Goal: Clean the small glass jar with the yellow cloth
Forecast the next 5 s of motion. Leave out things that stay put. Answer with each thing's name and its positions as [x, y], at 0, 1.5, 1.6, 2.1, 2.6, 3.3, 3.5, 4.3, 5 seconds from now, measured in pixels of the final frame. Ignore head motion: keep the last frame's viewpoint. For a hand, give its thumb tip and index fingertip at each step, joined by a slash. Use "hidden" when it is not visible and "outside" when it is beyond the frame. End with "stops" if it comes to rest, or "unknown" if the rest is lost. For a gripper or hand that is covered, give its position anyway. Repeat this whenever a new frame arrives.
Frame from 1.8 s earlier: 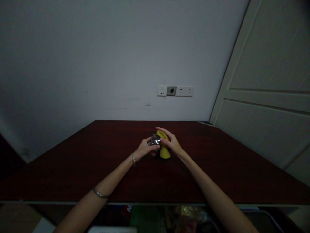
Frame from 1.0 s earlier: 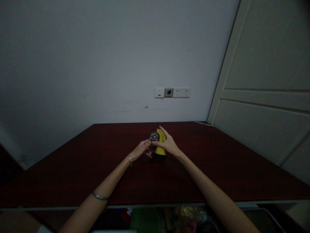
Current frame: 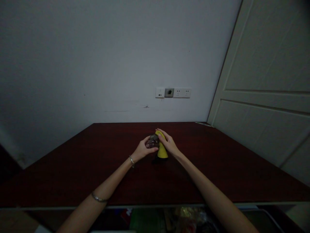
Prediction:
right hand: [159, 135]/[157, 128] [156, 143]/[151, 138] [155, 146]/[150, 140] [155, 143]/[151, 138] [158, 140]/[155, 135] [158, 138]/[156, 133] [158, 139]/[155, 133] [155, 142]/[152, 138] [154, 142]/[151, 139]

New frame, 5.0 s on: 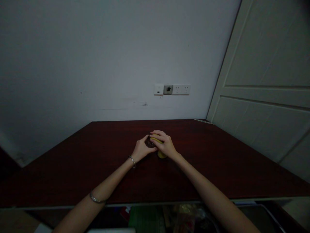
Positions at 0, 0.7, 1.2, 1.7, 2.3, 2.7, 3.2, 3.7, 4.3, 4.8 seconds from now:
left hand: [157, 148]/[154, 137] [156, 144]/[155, 137] [152, 139]/[154, 141] [155, 145]/[153, 134] [156, 147]/[154, 135] [158, 150]/[154, 134] [158, 149]/[153, 133] [157, 150]/[153, 133] [157, 152]/[153, 132] [156, 153]/[154, 133]
right hand: [153, 140]/[149, 136] [157, 138]/[154, 128] [151, 148]/[154, 126] [152, 139]/[156, 129] [154, 138]/[153, 128] [157, 134]/[154, 131] [156, 135]/[152, 132] stops

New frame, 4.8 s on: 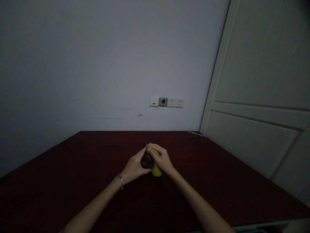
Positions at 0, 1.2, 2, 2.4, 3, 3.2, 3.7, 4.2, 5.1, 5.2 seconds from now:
small glass jar: [148, 160] [147, 157] [146, 156] [147, 157] [147, 158] [144, 158] [147, 156] [146, 154] stops
yellow cloth: [156, 164] [155, 164] [156, 163] [155, 164] [157, 165] [153, 160] [157, 161] [154, 158] stops
left hand: [150, 170]/[149, 147] [152, 166]/[147, 149] [151, 162]/[149, 152] [152, 165]/[148, 150] [153, 168]/[148, 149] [152, 166]/[148, 150] [150, 161]/[149, 151] [147, 156]/[146, 149] [150, 163]/[149, 147] [150, 162]/[149, 147]
right hand: [150, 151]/[146, 147] [150, 151]/[146, 148] [152, 149]/[149, 144] [151, 150]/[148, 146] [150, 152]/[145, 149] [148, 157]/[143, 154] [152, 152]/[149, 143] [147, 163]/[149, 142] [147, 158]/[151, 142] [147, 157]/[151, 142]

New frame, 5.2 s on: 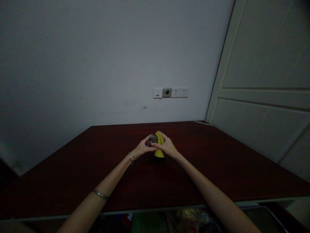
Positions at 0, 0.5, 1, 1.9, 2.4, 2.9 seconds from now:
right hand: [154, 145]/[157, 131] [154, 146]/[154, 132] [156, 139]/[152, 136] [156, 140]/[153, 137] [156, 140]/[152, 136] [158, 138]/[154, 134]

